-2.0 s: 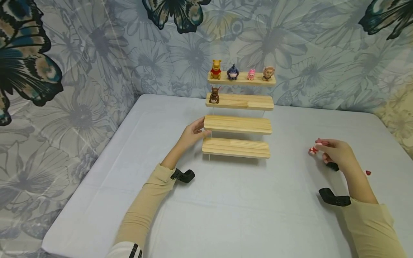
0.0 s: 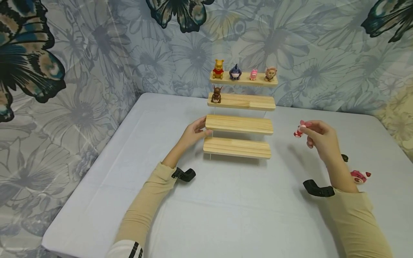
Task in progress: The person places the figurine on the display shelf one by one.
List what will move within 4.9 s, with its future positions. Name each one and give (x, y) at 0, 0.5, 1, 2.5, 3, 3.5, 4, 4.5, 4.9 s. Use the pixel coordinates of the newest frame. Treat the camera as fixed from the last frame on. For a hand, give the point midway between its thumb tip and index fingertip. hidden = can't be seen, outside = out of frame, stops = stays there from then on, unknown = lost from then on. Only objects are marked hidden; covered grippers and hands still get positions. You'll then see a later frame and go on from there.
pink Piglet figurine: (300, 130) (290, 122) (285, 114) (255, 102) (243, 99) (236, 97) stops
right hand: (310, 126) (299, 119) (296, 111) (262, 96) (249, 92) (242, 88) stops

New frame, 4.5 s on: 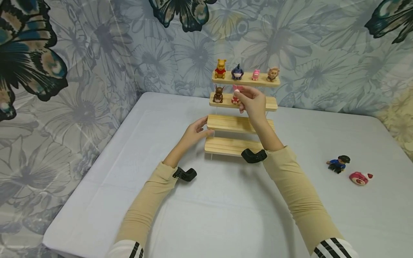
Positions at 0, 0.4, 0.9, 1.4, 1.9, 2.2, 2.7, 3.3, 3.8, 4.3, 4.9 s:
right hand: (241, 89) (242, 89) (250, 91) (262, 94) (270, 99) (273, 102) (279, 107) (294, 114) (307, 120) (316, 126) (323, 134)

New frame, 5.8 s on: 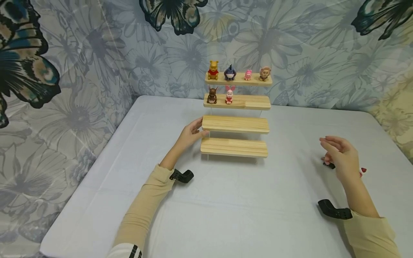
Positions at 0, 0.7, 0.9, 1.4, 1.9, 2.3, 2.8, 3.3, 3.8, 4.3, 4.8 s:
blue-shirted figurine with black cap: (330, 163) (330, 163) (330, 163) (331, 161) (330, 161) (331, 160) (330, 159) (330, 159) (328, 157) (327, 153) (322, 145)
right hand: (332, 141) (341, 145) (345, 145) (346, 149) (344, 151) (343, 154) (342, 154) (343, 154) (340, 152) (339, 148) (336, 140)

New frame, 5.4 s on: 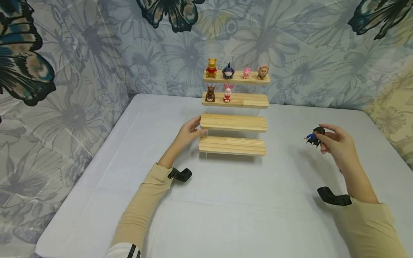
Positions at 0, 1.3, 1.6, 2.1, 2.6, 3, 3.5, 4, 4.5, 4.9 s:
blue-shirted figurine with black cap: (315, 137) (295, 121) (289, 116) (280, 110) (273, 102) (265, 97) (256, 95) (250, 94) (245, 96) (244, 96)
right hand: (327, 131) (305, 114) (301, 109) (291, 103) (282, 92) (274, 88) (265, 87) (260, 85) (253, 86) (252, 86)

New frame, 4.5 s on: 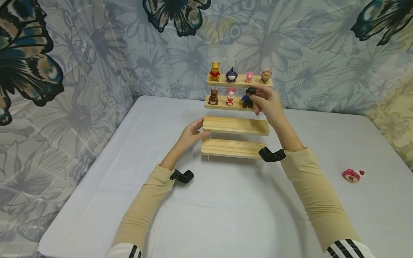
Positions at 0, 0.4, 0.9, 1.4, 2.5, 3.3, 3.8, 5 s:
right hand: (256, 90) (255, 90) (254, 90) (255, 90) (254, 89) (271, 95) (275, 98) (282, 108)

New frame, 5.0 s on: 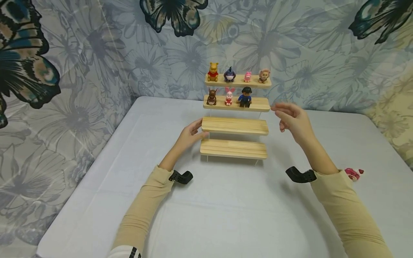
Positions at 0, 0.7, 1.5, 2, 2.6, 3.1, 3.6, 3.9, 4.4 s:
right hand: (281, 107) (287, 118) (299, 129) (308, 135) (325, 140) (330, 143) (346, 148) (357, 154) (370, 162)

